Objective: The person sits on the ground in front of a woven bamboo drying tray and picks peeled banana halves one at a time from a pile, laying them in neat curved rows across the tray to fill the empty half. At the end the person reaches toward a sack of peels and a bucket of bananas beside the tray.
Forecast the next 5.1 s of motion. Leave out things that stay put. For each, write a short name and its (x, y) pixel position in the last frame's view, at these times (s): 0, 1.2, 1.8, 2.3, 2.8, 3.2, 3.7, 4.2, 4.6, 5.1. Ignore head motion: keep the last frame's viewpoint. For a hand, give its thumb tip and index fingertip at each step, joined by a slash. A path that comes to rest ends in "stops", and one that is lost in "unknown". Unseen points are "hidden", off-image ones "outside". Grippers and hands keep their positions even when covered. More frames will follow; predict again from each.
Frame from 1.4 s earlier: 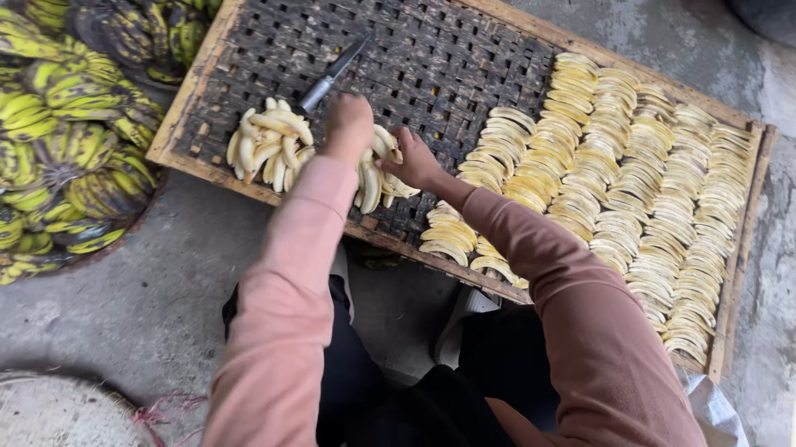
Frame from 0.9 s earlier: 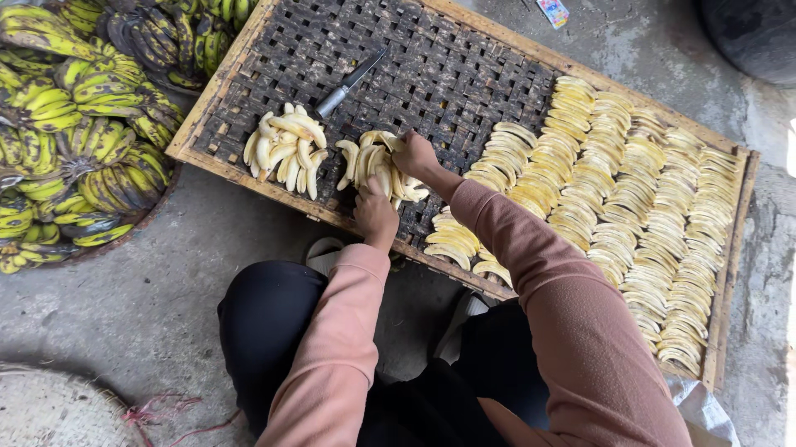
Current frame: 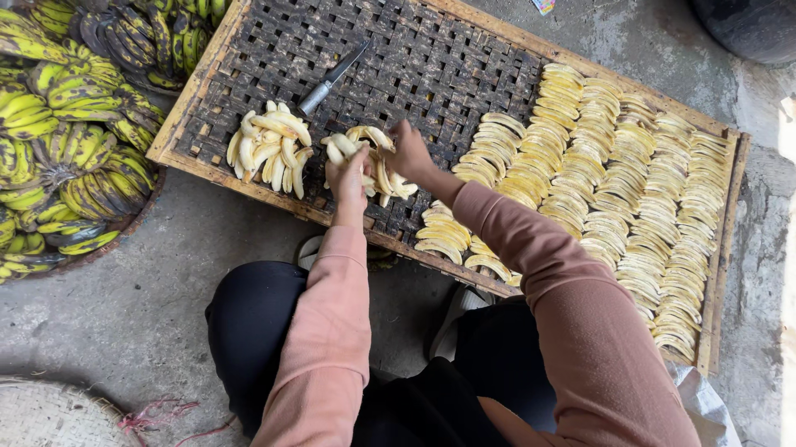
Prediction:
handful of peeled banana slices: (345, 151) (390, 142) (417, 155) (428, 162) (423, 163) (427, 166) (435, 169) (420, 177) (405, 187) (411, 186)
curved banana slice: hidden (467, 159) (505, 143) (518, 138) (504, 135) stops
curved banana slice: hidden hidden hidden hidden hidden hidden hidden (444, 152) (493, 114) (499, 129)
left hand: (371, 133)/(362, 133) (409, 128)/(402, 129) (434, 151)/(427, 144) (445, 155)/(440, 152) (440, 158)/(437, 154) (441, 156)/(437, 156) (441, 163)/(442, 154) (436, 180)/(431, 167) (414, 177)/(409, 174) (421, 179)/(419, 177)
right hand: (376, 148)/(390, 123) (464, 142)/(462, 143) (497, 142)/(495, 126) (512, 123)/(514, 117) (525, 149)/(515, 141) (507, 131)/(508, 124) (489, 119)/(490, 119) (429, 168)/(428, 160) (504, 123)/(505, 116) (508, 130)/(504, 125)

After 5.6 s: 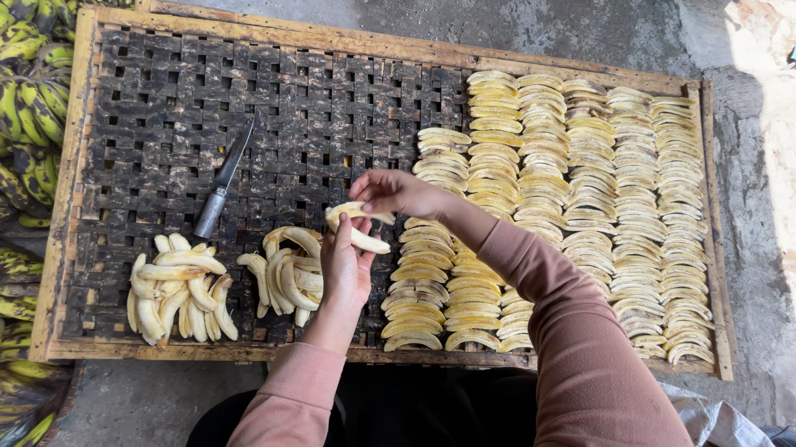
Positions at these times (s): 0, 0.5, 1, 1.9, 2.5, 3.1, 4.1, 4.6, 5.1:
handful of peeled banana slices: (357, 232) (370, 226) (344, 214) (328, 240) (337, 253) (343, 251) (331, 237) (377, 137) hidden
curved banana slice: (361, 210) (434, 123) (441, 124) (441, 124) (441, 124) (441, 124) (441, 124) hidden hidden
left hand: (342, 219)/(350, 213) (352, 220)/(359, 216) (322, 221)/(322, 212) (296, 214)/(289, 213) (311, 229)/(300, 224) (318, 227)/(308, 221) (299, 226)/(300, 207) (310, 211)/(287, 198) (295, 262)/(288, 242)
right hand: (365, 212)/(351, 200) (441, 118)/(440, 113) (356, 203)/(343, 201) (355, 232)/(349, 220) (448, 109)/(447, 106) (422, 129)/(423, 119) (353, 209)/(342, 206) (385, 137)/(375, 123) (423, 120)/(426, 104)

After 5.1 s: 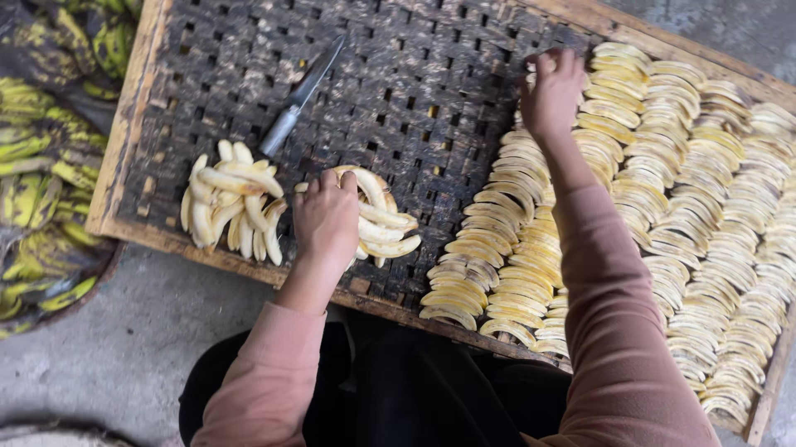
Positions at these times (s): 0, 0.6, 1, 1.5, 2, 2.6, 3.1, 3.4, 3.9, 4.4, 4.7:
sliced peeled banana: (364, 184) (351, 181) (376, 167) (391, 184) (384, 164) (422, 162) (413, 163) (395, 156) (385, 152) (392, 135) (397, 129)
curved banana slice: hidden hidden hidden hidden hidden (526, 39) (568, 35) stops
curved banana slice: hidden hidden hidden hidden hidden hidden hidden (413, 160) (508, 21) (559, 27) (575, 20)
left hand: (346, 197)/(343, 174) (357, 217)/(344, 189) (392, 178)/(393, 165) (405, 179)/(400, 168) (405, 175)/(390, 162) (406, 172)/(399, 144) (403, 160)/(397, 135) (385, 152)/(386, 141) (376, 142)/(382, 139) (389, 144)/(400, 129) (399, 140)/(407, 117)
right hand: (518, 76)/(529, 58) (389, 201)/(383, 178) (399, 181)/(385, 165) (540, 48)/(542, 34) (407, 185)/(401, 154) (529, 44)/(528, 27) (504, 70)/(511, 50) (410, 180)/(400, 146) (526, 14)/(522, 8) (582, 29)/(581, 18) (653, 8)/outside

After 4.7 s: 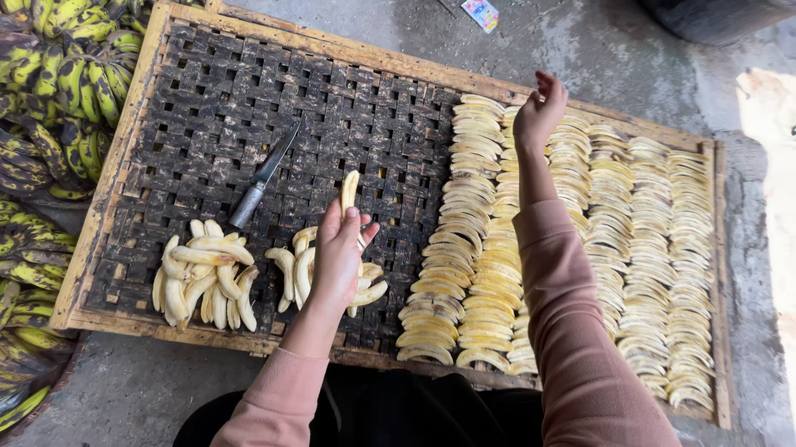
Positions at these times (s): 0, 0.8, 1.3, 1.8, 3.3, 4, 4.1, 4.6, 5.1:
sliced peeled banana: (350, 199) (360, 310) (377, 307) (376, 316) stops
curved banana slice: hidden hidden hidden hidden hidden hidden hidden (370, 268) (381, 293)
left hand: (353, 208)/(357, 188) (334, 219)/(303, 187) (340, 220)/(317, 190) (340, 216)/(317, 185) (379, 231)/(382, 216) (376, 233)/(374, 210) (378, 235)/(372, 214) (360, 222)/(351, 213) (376, 237)/(367, 226)
right hand: (536, 88)/(540, 62) (382, 279)/(380, 269) (395, 280)/(393, 274) (376, 253)/(370, 224) (391, 273)/(385, 262) (364, 285)/(353, 277) (363, 276)/(359, 267) (386, 253)/(389, 250) (391, 247)/(386, 233)

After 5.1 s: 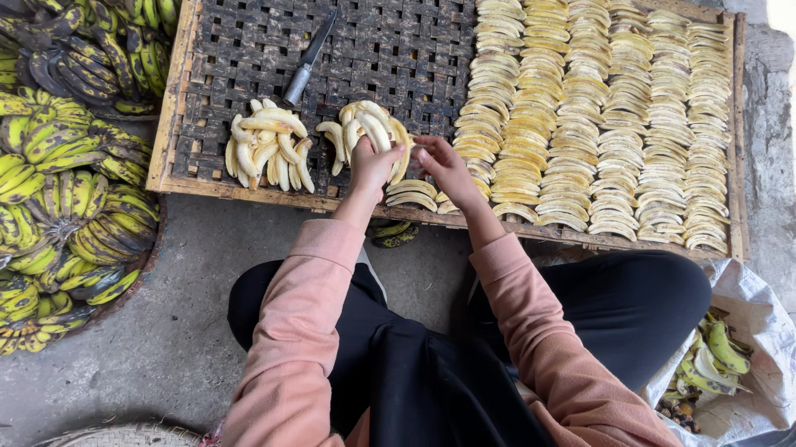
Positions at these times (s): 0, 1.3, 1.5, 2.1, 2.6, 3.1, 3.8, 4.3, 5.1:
bunch of peeled banana slices: (377, 130) (340, 97) (341, 91) (359, 89) (355, 95) (364, 93) stops
curved banana slice: hidden (401, 159) (405, 164) (403, 167) (401, 165) (420, 178) (420, 178) hidden hidden
yellow banana slice: hidden hidden hidden (407, 140) (412, 126) (412, 126) (422, 132) (415, 166) (424, 168)
left hand: (404, 140)/(395, 131) (367, 107)/(359, 93) (368, 101)/(358, 85) (386, 97)/(380, 85) (380, 104)/(373, 87) (389, 101)/(383, 87) (383, 92)/(381, 85) (382, 86)/(388, 83) (378, 85)/(385, 82)
right hand: (418, 150)/(412, 141) (404, 162)/(402, 127) (404, 171)/(404, 146) (415, 142)/(417, 136) (404, 166)/(403, 160) (412, 163)/(412, 158) (417, 130)/(423, 119) (405, 149)/(413, 132) (424, 143)/(423, 120)

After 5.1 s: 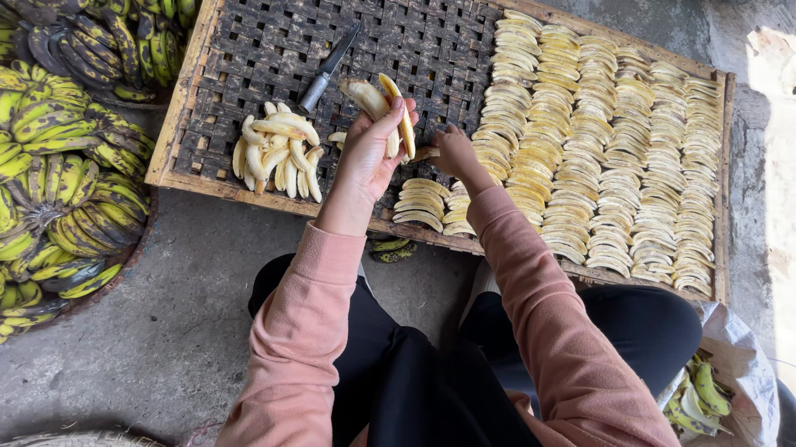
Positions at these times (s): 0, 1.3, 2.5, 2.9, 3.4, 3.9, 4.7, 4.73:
bunch of peeled banana slices: (383, 107) (377, 109) (374, 110) (374, 111) (381, 114) (403, 119) (391, 135) (391, 134)
curved banana slice: (424, 154) (424, 173) (423, 161) (422, 166) (414, 175) hidden hidden hidden
left hand: (397, 101)/(402, 99) (391, 105)/(394, 100) (388, 107)/(392, 103) (389, 108)/(393, 105) (399, 111)/(401, 107) (422, 125)/(417, 115) (404, 133)/(410, 133) (404, 133)/(409, 134)
right hand: (428, 160)/(429, 138) (425, 178)/(423, 156) (425, 175)/(432, 163) (426, 159)/(422, 152) (408, 175)/(413, 168) (440, 159)/(435, 150) (411, 154)/(410, 145) (410, 153)/(410, 144)

